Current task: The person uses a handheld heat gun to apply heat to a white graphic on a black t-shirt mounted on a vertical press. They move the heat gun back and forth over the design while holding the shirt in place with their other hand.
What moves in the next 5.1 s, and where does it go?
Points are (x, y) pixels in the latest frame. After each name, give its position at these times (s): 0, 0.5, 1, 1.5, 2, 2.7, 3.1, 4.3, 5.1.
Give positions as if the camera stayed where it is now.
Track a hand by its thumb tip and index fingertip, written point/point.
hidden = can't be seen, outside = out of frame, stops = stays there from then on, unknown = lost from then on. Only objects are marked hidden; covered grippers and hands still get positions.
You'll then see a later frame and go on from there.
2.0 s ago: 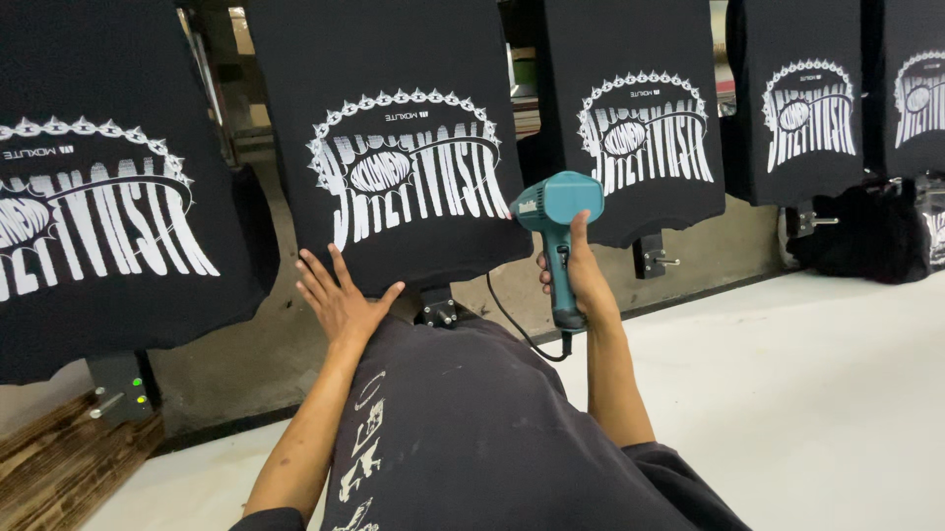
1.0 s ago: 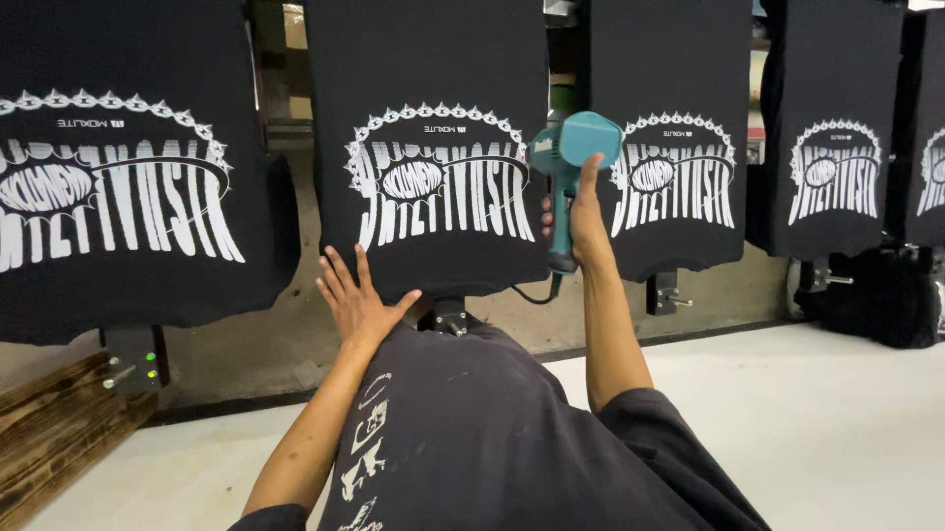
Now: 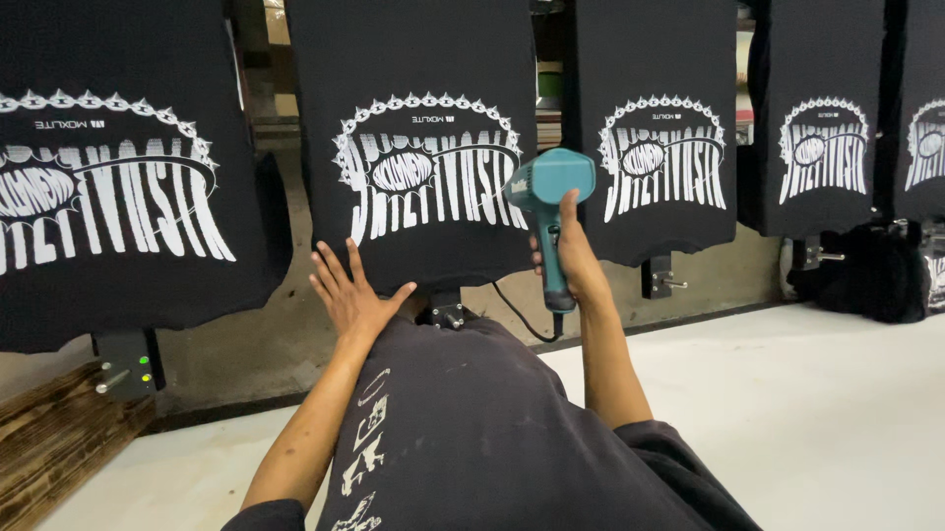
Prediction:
teal heat gun: (552, 198) (557, 225) (550, 187) (550, 137) (533, 142) (538, 201) (543, 223) (530, 131) (519, 196)
left hand: (416, 299)/(349, 247) (415, 298)/(348, 247) (417, 299)/(349, 249) (417, 302)/(346, 248) (408, 305)/(340, 249) (411, 309)/(342, 247) (409, 312)/(340, 247) (413, 315)/(340, 249) (407, 321)/(338, 254)
right hand: (580, 200)/(530, 238) (585, 228)/(535, 267) (586, 191)/(531, 232) (586, 136)/(528, 177) (565, 142)/(515, 185) (562, 201)/(522, 245) (570, 221)/(524, 263) (564, 128)/(510, 176) (542, 191)/(503, 240)

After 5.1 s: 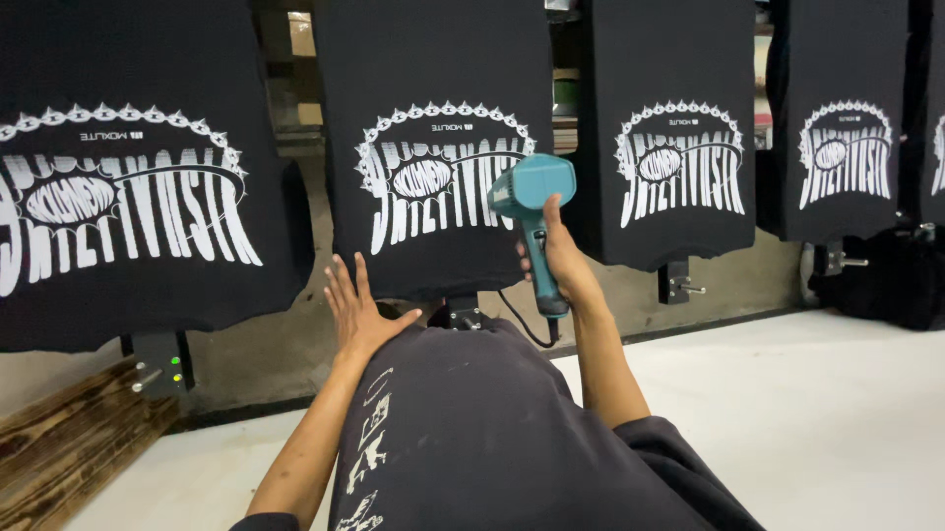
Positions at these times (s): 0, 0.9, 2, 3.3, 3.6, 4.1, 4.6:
teal heat gun: (534, 204) (540, 184) (516, 187) (513, 144) (492, 146) (496, 192) (501, 219)
left hand: (422, 325)/(357, 260) (415, 322)/(346, 259) (416, 321)/(342, 262) (407, 315)/(335, 264) (405, 313)/(337, 258) (405, 316)/(340, 260) (409, 316)/(345, 259)
right hand: (557, 198)/(518, 247) (570, 186)/(519, 228) (546, 179)/(504, 232) (543, 140)/(495, 190) (523, 143)/(477, 192) (520, 184)/(485, 237) (525, 211)/(494, 262)

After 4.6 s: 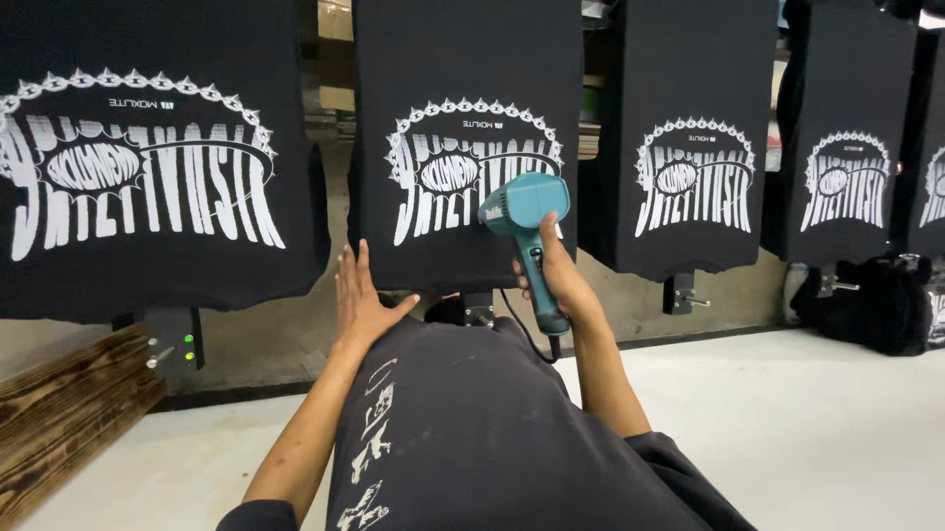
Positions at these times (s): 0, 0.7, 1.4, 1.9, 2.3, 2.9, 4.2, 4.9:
teal heat gun: (527, 221) (531, 167) (515, 172) (514, 205) (512, 222) (509, 154) (494, 211) (499, 205)
right hand: (554, 215)/(515, 263) (568, 161)/(517, 213) (545, 171)/(495, 214) (541, 206)/(498, 251) (540, 217)/(496, 270) (545, 154)/(488, 199) (526, 209)/(480, 262) (527, 204)/(481, 254)

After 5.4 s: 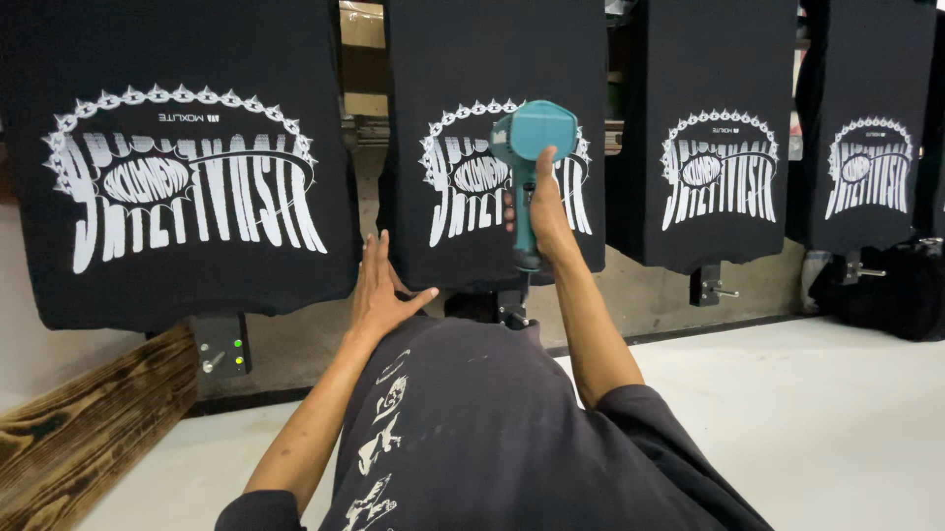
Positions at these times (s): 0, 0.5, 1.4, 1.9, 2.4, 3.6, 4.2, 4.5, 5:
teal heat gun: (532, 153) (516, 148) (479, 141) (478, 169) (489, 195) (478, 223) (488, 209) (501, 224) (510, 193)
right hand: (557, 156)/(505, 192) (541, 154)/(491, 189) (511, 139)/(460, 184) (505, 167)/(471, 215) (511, 192)/(483, 243) (500, 217)/(473, 270) (509, 210)/(482, 254) (526, 223)/(495, 266) (534, 198)/(495, 241)

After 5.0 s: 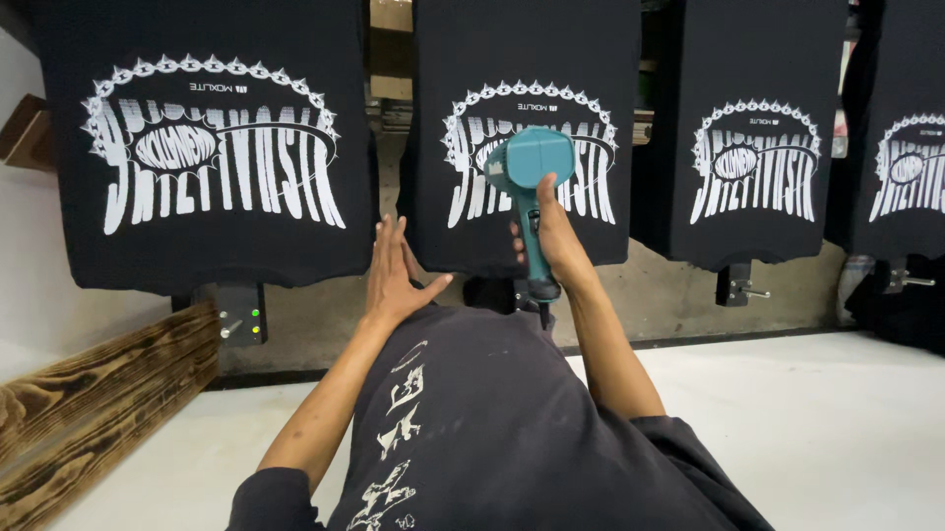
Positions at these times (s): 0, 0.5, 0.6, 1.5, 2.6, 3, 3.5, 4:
teal heat gun: (530, 177) (531, 204) (530, 209) (555, 187) (562, 181) (576, 186) (579, 187) (590, 165)
left hand: (454, 289)/(404, 224) (459, 292)/(411, 228) (463, 292)/(414, 229) (482, 298)/(436, 237) (471, 276)/(431, 234) (471, 275)/(430, 234) (487, 287)/(452, 231) (487, 294)/(459, 233)
right hand: (554, 182)/(512, 227) (559, 204)/(520, 252) (562, 209)/(524, 258) (579, 185)/(536, 231) (588, 183)/(547, 232) (607, 189)/(561, 235) (602, 184)/(567, 231) (612, 165)/(569, 211)

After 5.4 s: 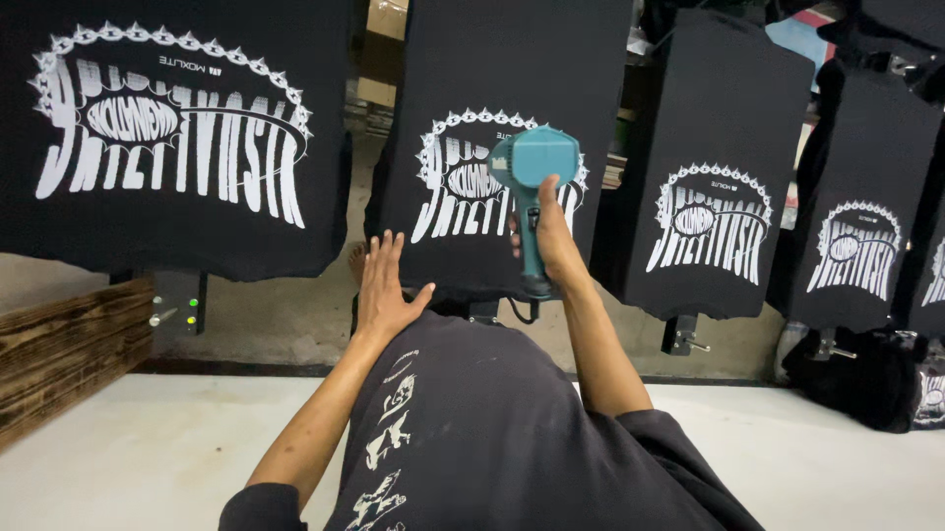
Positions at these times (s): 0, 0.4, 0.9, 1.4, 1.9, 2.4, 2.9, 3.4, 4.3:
teal heat gun: (533, 177) (514, 199) (496, 187) (535, 184) (478, 172) (481, 143) (489, 162) (601, 155) (592, 143)
left hand: (434, 296)/(402, 243) (434, 295)/(401, 243) (431, 294)/(396, 243) (432, 291)/(397, 240) (431, 285)/(391, 234) (433, 281)/(399, 229) (440, 283)/(411, 231) (447, 283)/(424, 229) (448, 290)/(433, 233)
right hand: (561, 183)/(511, 223) (551, 197)/(506, 248) (529, 186)/(489, 236) (552, 183)/(519, 231) (504, 167)/(472, 218) (503, 147)/(472, 190) (515, 158)/(480, 210) (625, 159)/(573, 197) (629, 145)/(562, 186)

